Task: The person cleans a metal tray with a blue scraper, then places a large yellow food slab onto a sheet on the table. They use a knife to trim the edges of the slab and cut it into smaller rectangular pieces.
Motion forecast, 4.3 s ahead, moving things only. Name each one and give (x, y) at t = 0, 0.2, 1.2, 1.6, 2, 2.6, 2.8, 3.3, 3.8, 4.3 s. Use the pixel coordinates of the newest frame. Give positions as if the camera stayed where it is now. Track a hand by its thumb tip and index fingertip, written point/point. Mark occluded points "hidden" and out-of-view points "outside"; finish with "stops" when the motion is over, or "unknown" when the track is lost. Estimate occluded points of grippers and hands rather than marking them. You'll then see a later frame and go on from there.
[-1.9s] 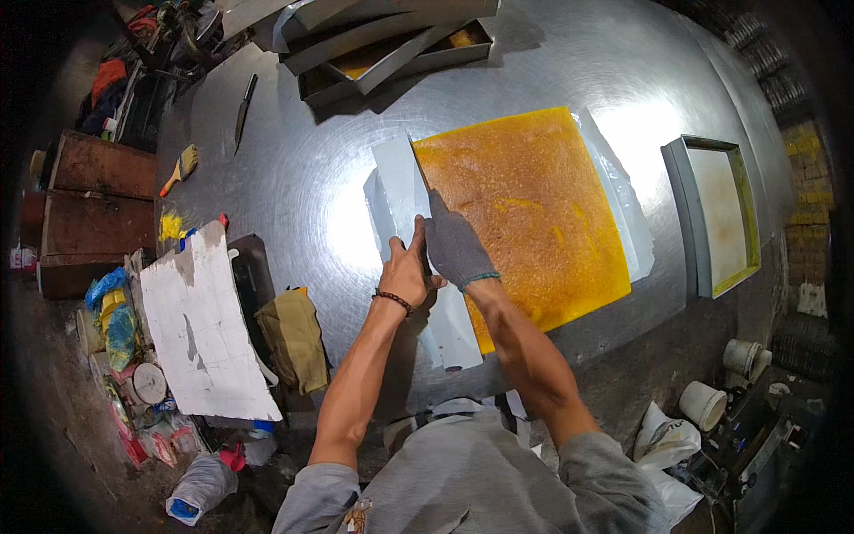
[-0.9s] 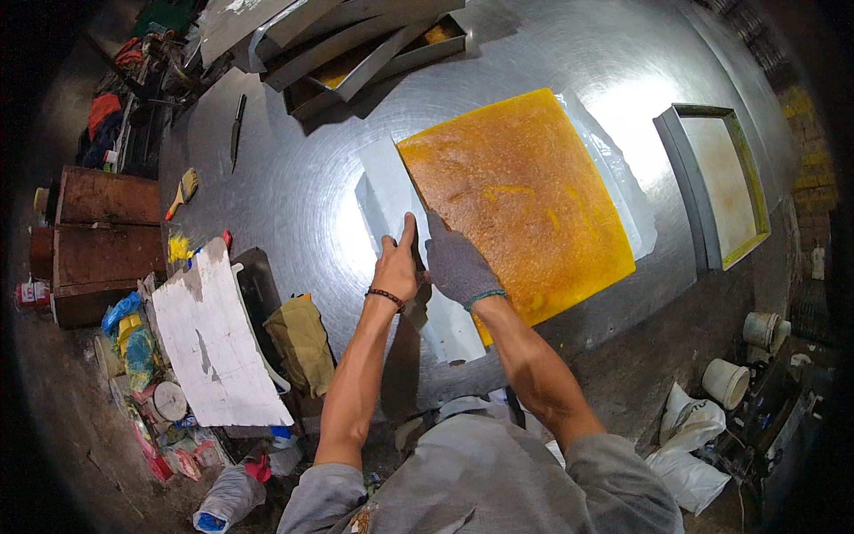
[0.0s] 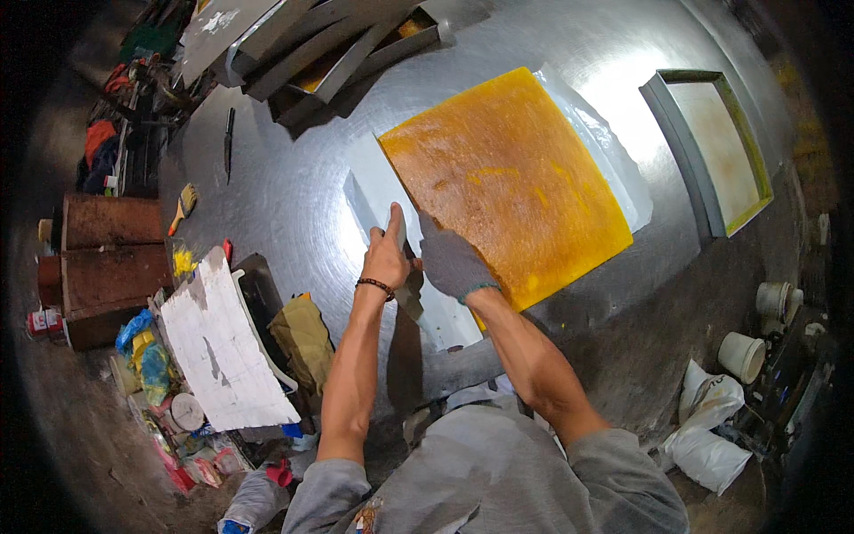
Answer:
long kitchen knife: (411, 203) (416, 211) (443, 263) (456, 287) (470, 312) (488, 331) (496, 342) (493, 342) (493, 346) (496, 364)
left hand: (416, 266)/(393, 203) (419, 268)/(393, 203) (416, 264)/(387, 200) (418, 262)/(386, 199) (413, 258)/(382, 197) (412, 255)/(381, 196) (416, 256)/(384, 198) (410, 251)/(382, 193) (408, 251)/(379, 195) (404, 246)/(377, 192)
right hand: (426, 253)/(429, 214) (433, 261)/(434, 226) (455, 304)/(456, 270) (470, 328)/(469, 300) (482, 351)/(482, 318) (491, 369)/(489, 335) (498, 381)/(497, 348) (497, 386)/(497, 354) (500, 396)/(501, 363) (512, 413)/(513, 383)

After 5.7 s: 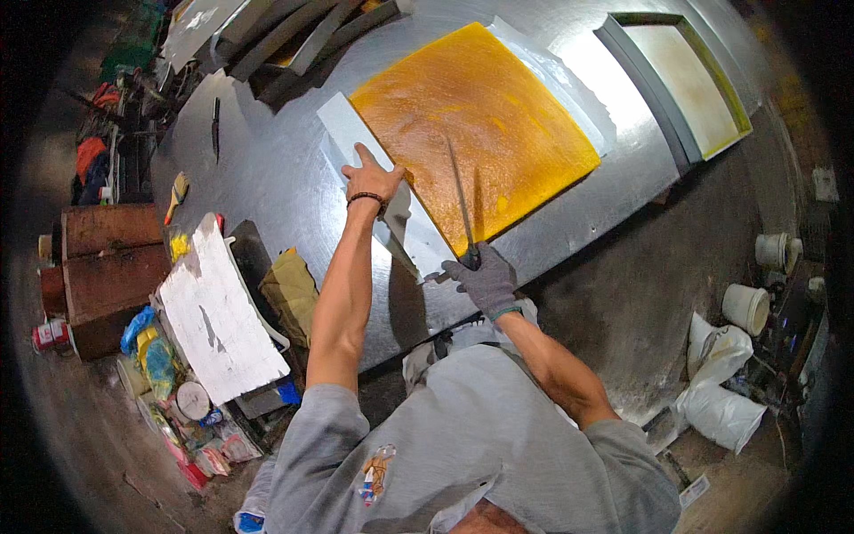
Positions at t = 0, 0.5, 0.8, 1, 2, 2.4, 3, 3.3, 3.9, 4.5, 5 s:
long flat metal cutting guide: (387, 187) (383, 182) (406, 166) (425, 160) (425, 157) (425, 155) (426, 154) (426, 153) (426, 152) (422, 161) (417, 167)
long kitchen knife: (463, 207) (457, 202) (516, 190) (527, 185) (527, 184) (526, 185) (526, 190) (527, 190) (525, 188) (446, 126) (398, 106)
left hand: (401, 171)/(353, 145) (398, 168)/(348, 147) (431, 157)/(380, 130) (447, 148)/(402, 124) (445, 147)/(401, 124) (449, 147)/(403, 124) (445, 157)/(406, 121) (438, 161)/(406, 122) (435, 160)/(407, 122) (441, 169)/(400, 128) (431, 187)/(397, 135)
right hand: (449, 264)/(466, 261) (441, 268)/(462, 264) (472, 254)/(481, 250) (487, 244)/(494, 245) (495, 239)/(500, 239) (494, 238)/(498, 239) (495, 237)/(501, 235) (496, 237)/(504, 236) (502, 240)/(512, 238) (461, 169)/(465, 145) (410, 137)/(415, 122)

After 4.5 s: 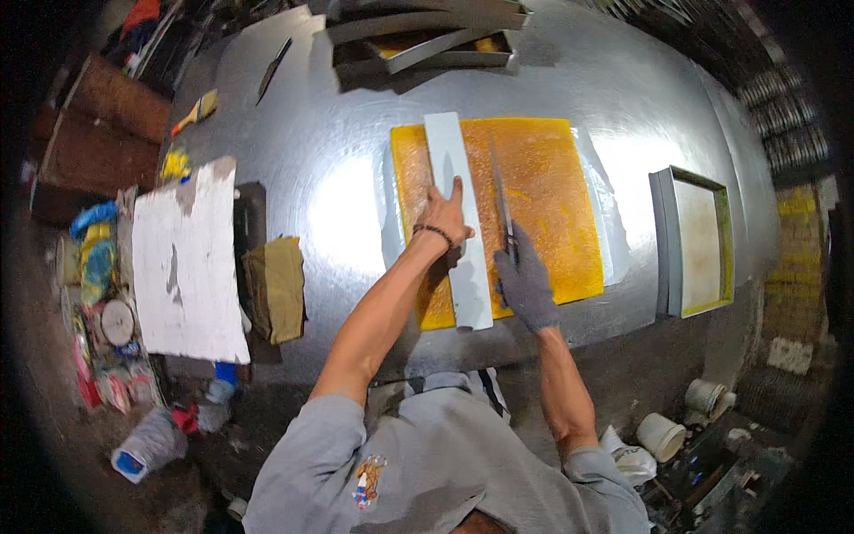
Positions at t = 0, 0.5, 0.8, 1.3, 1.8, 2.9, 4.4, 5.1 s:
long flat metal cutting guide: (459, 219) (451, 222) (452, 221) (451, 221) (450, 221) (445, 224) (438, 220) (437, 221)
long kitchen knife: (504, 207) (465, 159) (466, 159) (466, 158) (468, 162) (469, 191) (480, 283) (486, 313)
left hand: (472, 236)/(454, 178) (454, 246)/(448, 183) (454, 248)/(449, 183) (452, 249)/(450, 183) (451, 247)/(451, 183) (439, 240)/(445, 177) (440, 238)/(438, 170) (438, 234)/(437, 169)
right hand: (500, 254)/(510, 231) (463, 195)/(471, 181) (463, 190)/(473, 179) (464, 195)/(470, 187) (466, 200)/(472, 190) (467, 233)/(474, 215) (476, 315)/(480, 294) (482, 346)/(488, 319)

